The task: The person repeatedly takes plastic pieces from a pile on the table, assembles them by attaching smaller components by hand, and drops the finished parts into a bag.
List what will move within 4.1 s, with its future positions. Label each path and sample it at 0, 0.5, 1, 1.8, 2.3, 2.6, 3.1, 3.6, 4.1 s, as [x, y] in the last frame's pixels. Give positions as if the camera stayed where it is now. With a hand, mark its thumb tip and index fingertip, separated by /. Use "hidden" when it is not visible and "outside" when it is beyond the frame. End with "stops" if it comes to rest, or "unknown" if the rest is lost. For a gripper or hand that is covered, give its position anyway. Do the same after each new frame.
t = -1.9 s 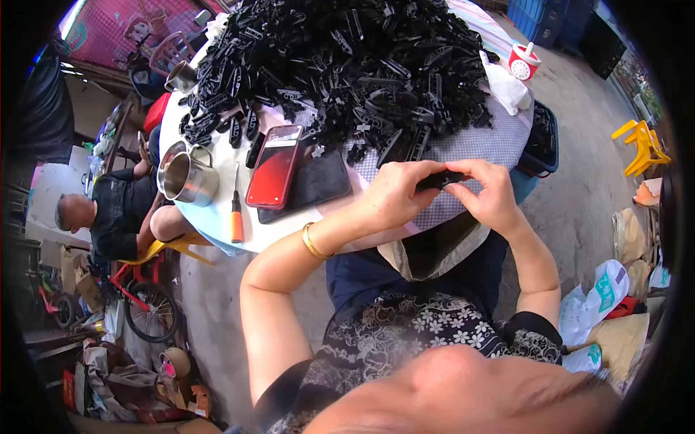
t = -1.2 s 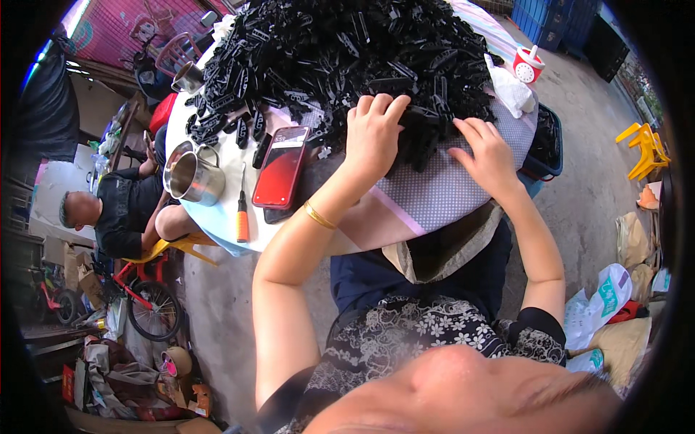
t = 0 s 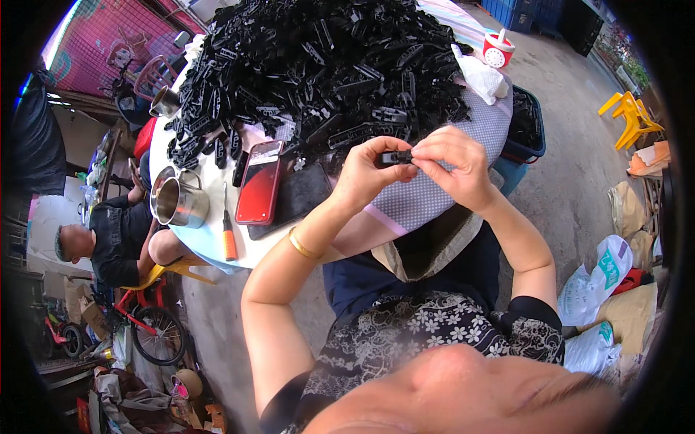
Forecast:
black plastic piece: [396, 158] [398, 158] [436, 218] hidden hidden hidden hidden hidden hidden
black plastic piece: hidden hidden hidden [386, 145] [395, 153] [393, 154] [425, 177] hidden hidden
black plastic piece: hidden hidden hidden hidden hidden hidden hidden [349, 118] [363, 121]
left hand: [410, 168]/[408, 149] [408, 167]/[407, 147] [371, 137]/[365, 116] [387, 154]/[385, 133] [403, 164]/[394, 144] [403, 161]/[396, 141] [410, 171]/[406, 144] [348, 129]/[339, 111] [363, 130]/[360, 107]
right hand: [422, 160]/[421, 155] [426, 167]/[420, 160] [451, 225]/[443, 208] [434, 132]/[434, 123] [419, 158]/[419, 151] [419, 167]/[417, 159] [435, 190]/[428, 171] [440, 144]/[440, 134] [433, 130]/[436, 125]

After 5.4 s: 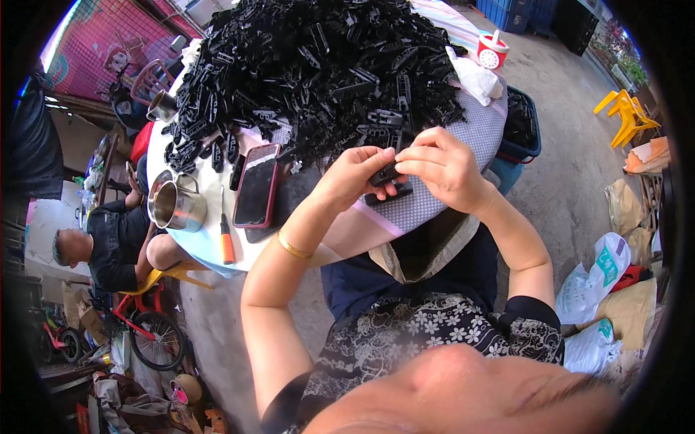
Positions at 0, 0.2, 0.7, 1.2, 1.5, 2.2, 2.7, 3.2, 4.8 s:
black plastic piece: [387, 174] [395, 166] [410, 174] hidden hidden hidden hidden hidden hidden
black plastic piece: [389, 195] [389, 195] [389, 195] [389, 195] [389, 195] [389, 195] [389, 195] [390, 188] [397, 164]
black plastic piece: hidden hidden hidden [386, 147] [374, 134] [393, 150] [394, 153] [441, 223] hidden
left hand: [389, 151]/[398, 162] [398, 163]/[404, 161] [410, 188]/[413, 161] [396, 151]/[378, 140] [371, 137]/[367, 121] [396, 159]/[391, 138] [398, 161]/[392, 140] [383, 201]/[382, 182] [406, 169]/[405, 155]
right hand: [415, 171]/[406, 166] [421, 172]/[413, 167] [421, 182]/[422, 159] [438, 178]/[436, 167] [427, 126]/[431, 117] [411, 155]/[412, 145] [406, 166]/[402, 151] [451, 227]/[446, 211] [423, 172]/[420, 166]

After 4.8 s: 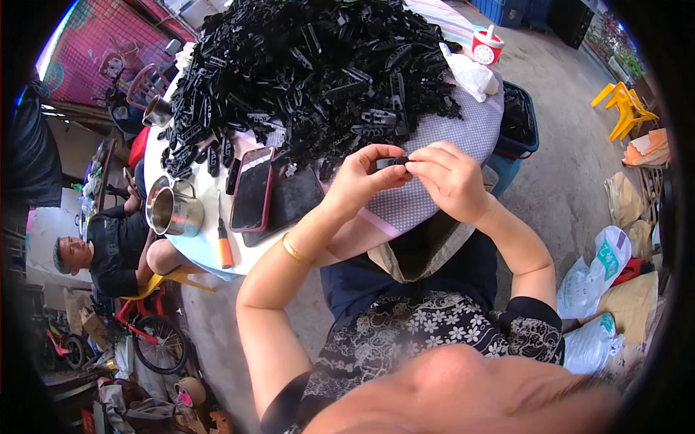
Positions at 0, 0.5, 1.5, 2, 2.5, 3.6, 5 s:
black plastic piece: [392, 164] [407, 172] hidden hidden hidden hidden hidden
black plastic piece: hidden hidden [373, 117] [391, 150] [395, 152] [412, 184] hidden
left hand: [402, 169]/[401, 154] [406, 184]/[410, 162] [369, 128]/[366, 108] [397, 158]/[399, 137] [401, 158]/[400, 135] [408, 199]/[417, 171] [391, 169]/[388, 146]
right hand: [419, 171]/[416, 166] [418, 184]/[414, 163] [456, 120]/[461, 112] [416, 152]/[414, 144] [420, 161]/[418, 151] [424, 190]/[423, 168] [417, 149]/[420, 139]

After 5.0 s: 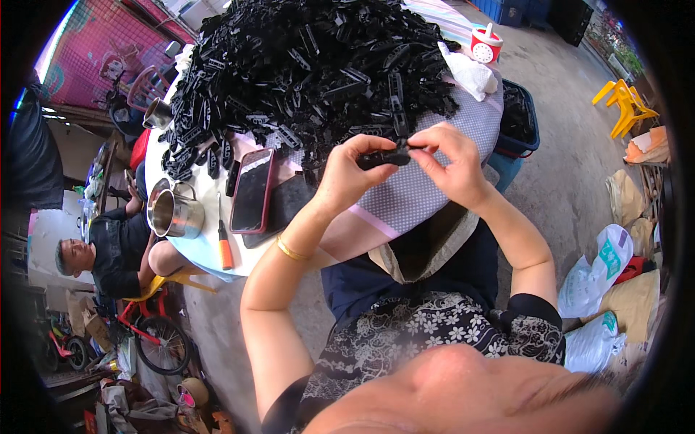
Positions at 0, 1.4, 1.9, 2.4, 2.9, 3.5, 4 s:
black plastic piece: [383, 159] [401, 165] hidden hidden hidden hidden hidden
black plastic piece: hidden hidden [352, 95] [339, 102] [396, 159] [399, 156] [402, 178]
left hand: [390, 170]/[387, 147] [403, 176]/[402, 150] [342, 114]/[339, 90] [347, 116]/[331, 91] [397, 173]/[401, 148] [396, 160]/[400, 141] [398, 159]/[413, 168]
right hand: [416, 150]/[419, 140] [412, 178]/[412, 160] [450, 186]/[450, 185] [446, 119]/[447, 112] [417, 157]/[414, 151] [420, 165]/[419, 159] [429, 180]/[421, 175]

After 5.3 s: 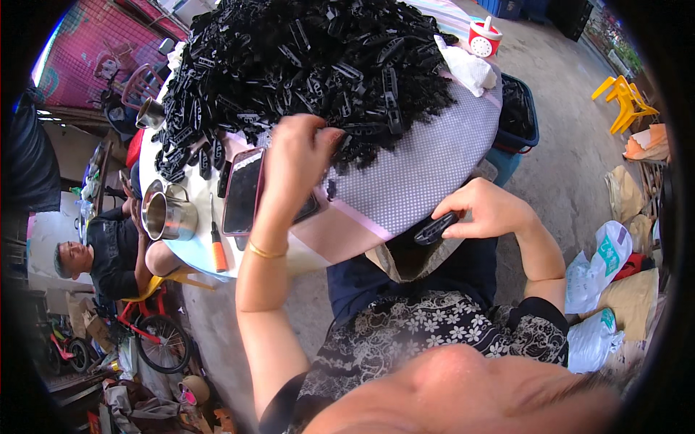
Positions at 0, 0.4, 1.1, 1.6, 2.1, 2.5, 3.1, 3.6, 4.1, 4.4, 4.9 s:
black plastic piece: hidden hidden [380, 149] [389, 165] [397, 172] [435, 224] hidden hidden hidden hidden hidden
black plastic piece: hidden hidden hidden hidden hidden hidden hidden hidden [328, 118] [333, 108] [377, 139]
small black plastic clip: hidden hidden hidden hidden hidden hidden hidden [407, 144] [393, 144] [393, 138] [384, 139]
left hand: [332, 132]/[318, 121] [287, 136]/[276, 122] [356, 139]/[377, 142] [370, 145]/[391, 160] [395, 182]/[396, 159] [336, 130]/[330, 114] [361, 134]/[361, 121] [358, 143]/[360, 130] [336, 126]/[325, 107] [330, 114]/[324, 97] [376, 145]/[376, 130]
right hand: [449, 233]/[439, 214] [440, 118]/[442, 111] [431, 124]/[432, 120] [408, 162]/[407, 157] [411, 185]/[406, 168] [450, 231]/[438, 214] [421, 131]/[420, 123] [408, 153]/[419, 145] [405, 151]/[405, 144] [405, 144]/[408, 141] [397, 141]/[398, 138]

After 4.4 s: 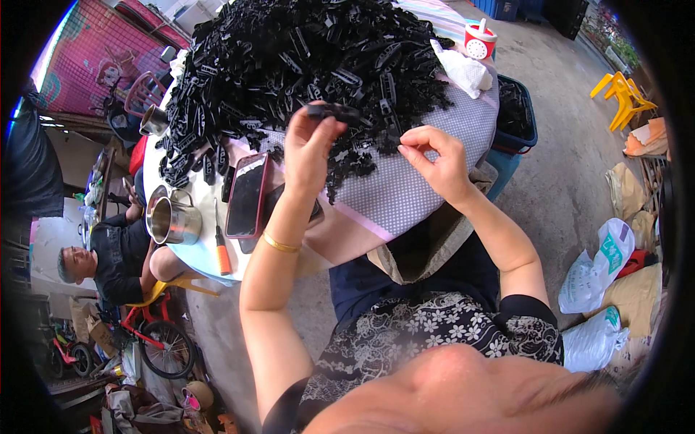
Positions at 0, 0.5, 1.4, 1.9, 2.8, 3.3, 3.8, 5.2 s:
black plastic piece: [333, 113] [377, 142] [384, 177] [391, 177] [407, 199] stops
left hand: [331, 119]/[325, 103] [376, 148]/[376, 133] [383, 155]/[394, 166] [387, 162]/[400, 167] [411, 208]/[413, 183] [382, 155]/[382, 139] [386, 164]/[386, 145] [389, 164]/[381, 143]
right hand: [404, 147]/[407, 143] [396, 143]/[397, 141] [411, 172]/[401, 169] [418, 175]/[409, 169] [392, 131]/[404, 119] [411, 134]/[414, 130] [419, 139]/[418, 135] [393, 168]/[389, 152]

